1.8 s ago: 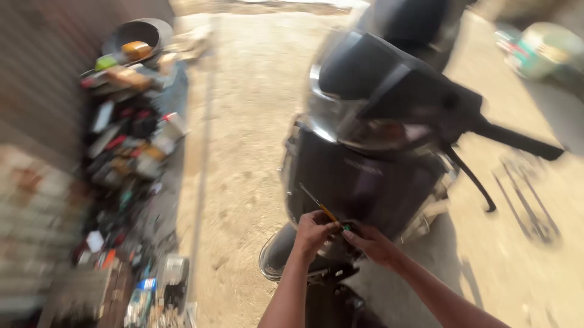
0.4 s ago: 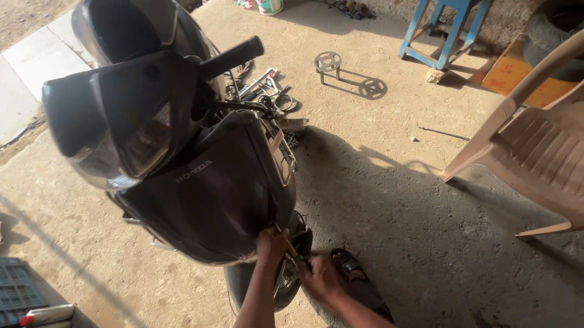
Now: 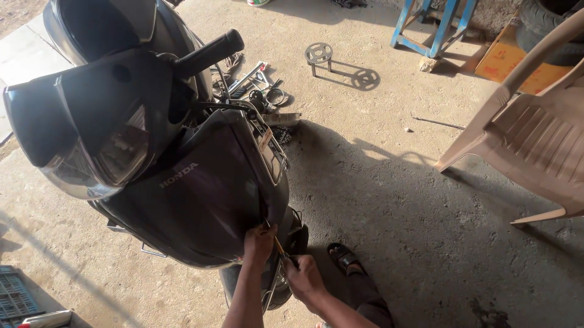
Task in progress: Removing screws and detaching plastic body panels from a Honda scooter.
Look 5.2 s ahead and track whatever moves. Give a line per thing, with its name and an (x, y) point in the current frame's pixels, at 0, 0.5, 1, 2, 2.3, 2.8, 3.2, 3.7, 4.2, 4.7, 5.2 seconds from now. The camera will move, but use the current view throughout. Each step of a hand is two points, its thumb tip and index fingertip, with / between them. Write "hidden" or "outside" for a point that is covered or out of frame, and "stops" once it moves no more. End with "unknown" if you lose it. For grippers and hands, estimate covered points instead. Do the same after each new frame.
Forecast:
left hand: (275, 225)/(273, 229) (274, 226)/(274, 230) (273, 226)/(273, 233) (269, 225)/(271, 236) (272, 229)/(273, 237) (274, 228)/(274, 235) (274, 227)/(275, 233) (276, 230)/(278, 238) (275, 228)/(276, 239) (272, 229)/(272, 238) (256, 232)/(250, 237)
right hand: (283, 258)/(290, 275) (289, 257)/(292, 270) (292, 256)/(297, 264) (289, 244)/(301, 252) (292, 257)/(296, 270) (292, 255)/(293, 265) (289, 253)/(294, 270) (293, 258)/(292, 269) (290, 251)/(292, 265) (283, 250)/(287, 256) (285, 257)/(294, 270)

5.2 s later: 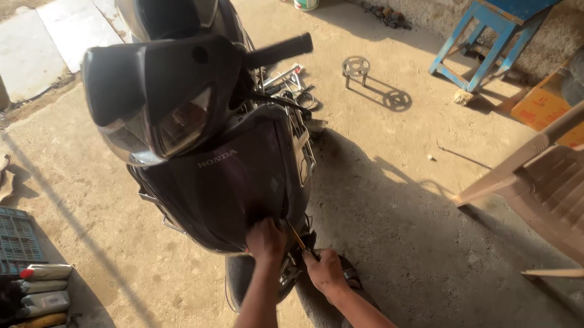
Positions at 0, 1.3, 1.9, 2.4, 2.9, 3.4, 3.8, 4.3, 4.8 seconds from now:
right hand: (305, 252)/(312, 267) (305, 260)/(306, 280) (304, 260)/(298, 273) (302, 258)/(302, 277) (305, 257)/(301, 271) (305, 258)/(301, 270) (306, 250)/(301, 262) (305, 251)/(303, 264) (305, 255)/(308, 268)

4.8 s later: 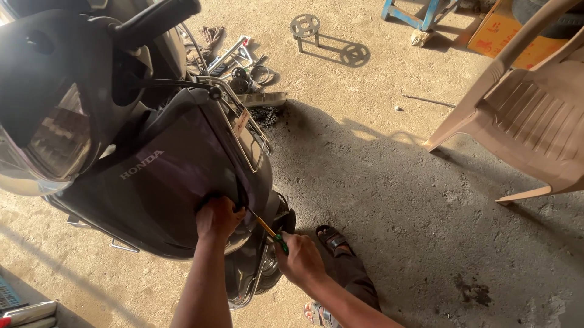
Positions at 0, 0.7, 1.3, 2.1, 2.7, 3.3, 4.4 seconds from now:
green-handled screwdriver with yellow shaft: (271, 231) (270, 231) (268, 232) (277, 240) (278, 238) (279, 237) (283, 234)
left hand: (246, 208)/(233, 217) (245, 209)/(234, 217) (245, 207)/(233, 214) (264, 215)/(265, 224) (263, 215)/(261, 216) (266, 218)/(269, 219) (267, 211)/(270, 215)
right hand: (273, 241)/(280, 254) (274, 239)/(280, 255) (271, 243)/(278, 257) (280, 243)/(279, 245) (279, 244)/(276, 244) (286, 254)/(284, 236) (282, 242)/(279, 241)

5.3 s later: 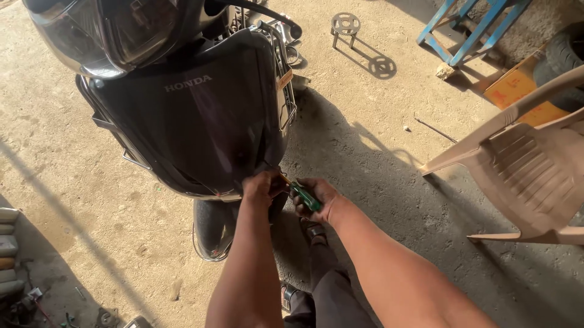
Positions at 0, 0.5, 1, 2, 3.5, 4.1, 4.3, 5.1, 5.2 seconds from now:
green-handled screwdriver with yellow shaft: (297, 189) (285, 182) (286, 187) (300, 206) (320, 194) (315, 168) (330, 163) (321, 58) (311, 68)
left hand: (278, 169)/(279, 174) (283, 172)/(284, 178) (278, 175)/(280, 179) (268, 174)/(268, 170) (267, 175)/(264, 172) (297, 178)/(299, 173) (299, 151)/(304, 152) (240, 80)/(236, 67) (241, 87)/(234, 73)
right hand: (297, 180)/(294, 187) (291, 202)/(294, 192) (283, 198)/(298, 194) (284, 194)/(286, 200) (301, 183)/(311, 192) (302, 173)/(302, 168) (305, 149)/(303, 149) (299, 43)/(306, 52) (288, 59)/(299, 67)

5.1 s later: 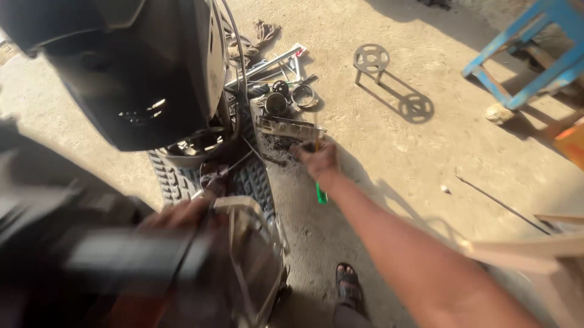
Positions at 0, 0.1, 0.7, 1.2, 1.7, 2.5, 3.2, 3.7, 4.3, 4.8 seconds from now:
green-handled screwdriver with yellow shaft: (318, 164) (308, 166) (257, 171) hidden hidden outside outside outside outside outside
left hand: (208, 223)/(204, 205) (204, 242)/(199, 219) (216, 245)/(208, 223) (234, 201)/(224, 174) (180, 308)/(162, 269) (174, 323)/(184, 324) outside outside (169, 320)/(177, 310) (172, 316)/(183, 312)
right hand: (291, 148)/(300, 155) (281, 156)/(295, 164) (253, 180)/(261, 177) (257, 156)/(263, 164) (244, 221)/(255, 225) outside/(204, 325) (154, 320)/(172, 289) (157, 318)/(167, 283) (162, 306)/(175, 266) (175, 317)/(214, 298)

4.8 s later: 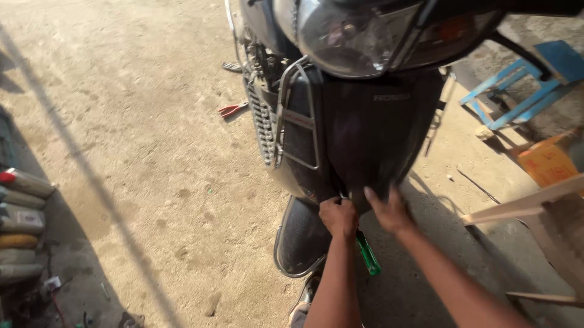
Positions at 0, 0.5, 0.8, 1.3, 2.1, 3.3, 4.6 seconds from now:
green-handled screwdriver with yellow shaft: (359, 235) (353, 217) (359, 233) (360, 226) (358, 231) (346, 252) (375, 195)
left hand: (344, 200)/(345, 202) (358, 215)/(343, 222) (355, 213)/(352, 219) (353, 210)/(353, 212) (345, 209)/(348, 211) (322, 200)/(320, 202) (320, 199)/(318, 200)
right hand: (364, 192)/(384, 190) (359, 236)/(358, 240) (372, 238)/(369, 245) (372, 230)/(368, 240) (368, 233)/(362, 239) (338, 232)/(352, 231) (366, 187)/(368, 193)

